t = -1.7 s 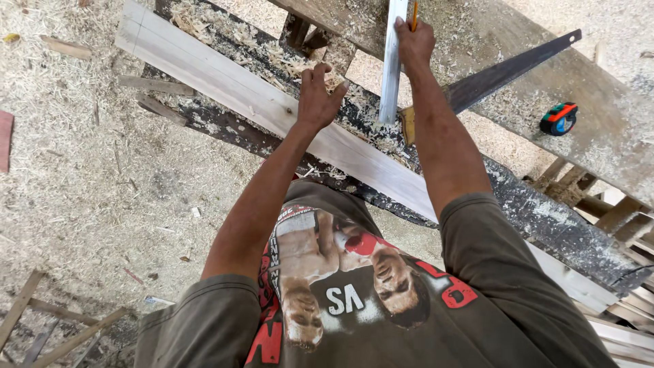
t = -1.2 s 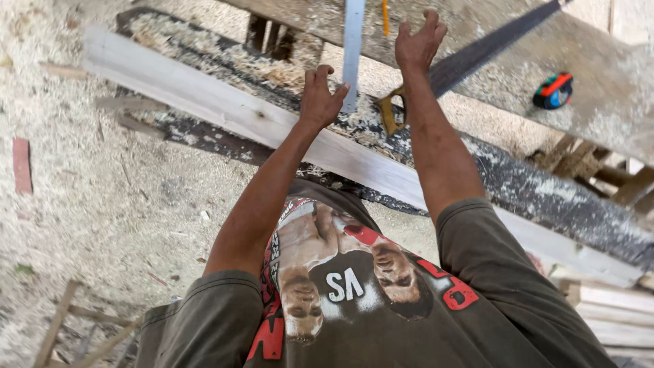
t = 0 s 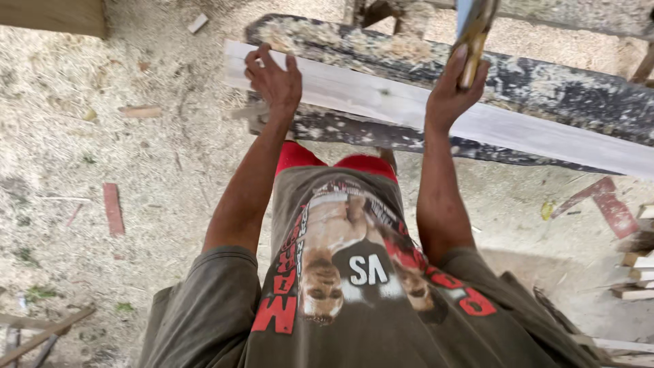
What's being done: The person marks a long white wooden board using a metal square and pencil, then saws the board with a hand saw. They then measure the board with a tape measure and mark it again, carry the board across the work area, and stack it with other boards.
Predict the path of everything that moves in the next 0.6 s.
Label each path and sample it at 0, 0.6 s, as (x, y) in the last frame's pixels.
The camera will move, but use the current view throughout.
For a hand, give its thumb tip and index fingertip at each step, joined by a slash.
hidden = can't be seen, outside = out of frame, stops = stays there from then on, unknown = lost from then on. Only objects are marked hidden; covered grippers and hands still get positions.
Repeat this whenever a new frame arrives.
hand saw with wooden handle: (482, 14) (291, 88)
long white wooden board: (465, 120) (447, 117)
left hand: (292, 58)/(266, 47) (267, 30)/(258, 45)
right hand: (460, 66)/(471, 54) (303, 136)/(315, 122)

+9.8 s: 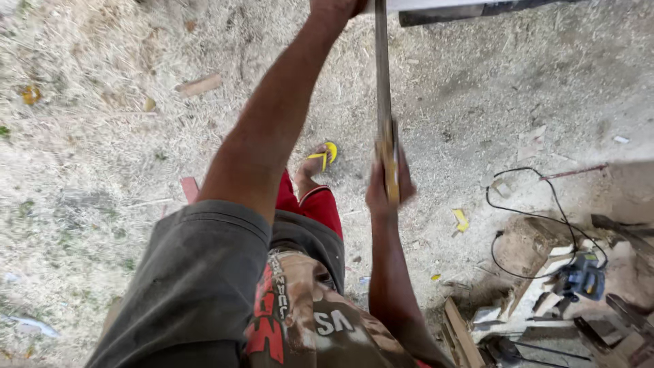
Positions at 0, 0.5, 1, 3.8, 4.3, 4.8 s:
hand saw with wooden handle: (384, 97) (384, 113) (379, 118) outside (380, 52) (378, 87)
right hand: (380, 154)/(402, 138) (381, 174)/(398, 159) (374, 182)/(389, 164) (377, 60)/(397, 41) (378, 116)/(393, 102) (375, 157)/(397, 143)

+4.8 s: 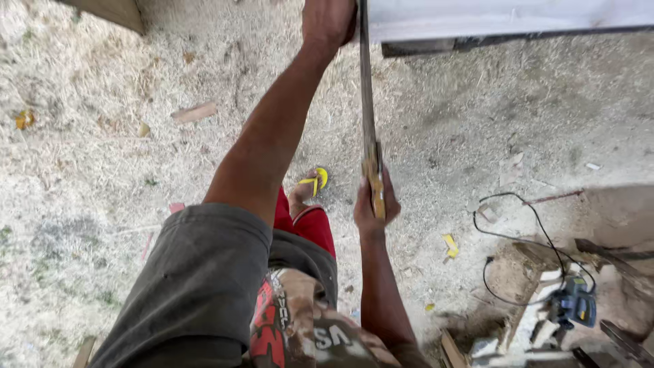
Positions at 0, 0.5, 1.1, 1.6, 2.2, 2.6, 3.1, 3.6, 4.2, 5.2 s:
hand saw with wooden handle: (368, 112) (395, 43) (631, 12) outside outside outside outside outside outside outside
long white wooden board: (521, 16) (497, 17) outside stops
left hand: outside/(344, 5) outside (478, 7)/outside outside outside outside outside outside outside outside
right hand: (366, 177)/(387, 164) (379, 135)/(406, 115) (531, 109)/(572, 102) outside outside outside outside outside outside outside

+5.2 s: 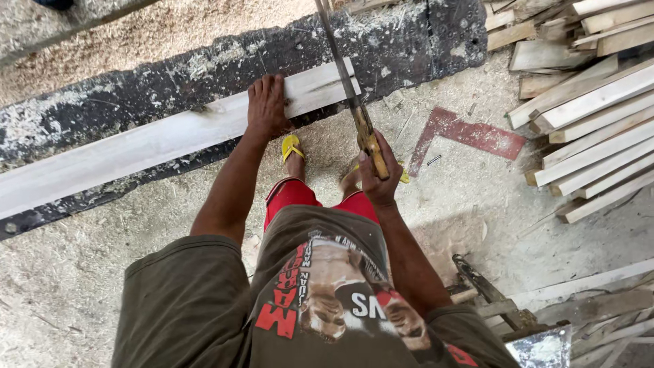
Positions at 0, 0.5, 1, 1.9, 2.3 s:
hand saw with wooden handle: (343, 74) (359, 77) (354, 90) (354, 90) (352, 84)
left hand: (293, 128)/(279, 78) (333, 50)/(323, 50) (328, 45)/(321, 40) (331, 46)/(320, 53) (330, 47)/(320, 51)
right hand: (365, 154)/(376, 132) (383, 151)/(384, 132) (376, 156)/(377, 135) (378, 156)/(379, 134) (376, 147)/(376, 126)

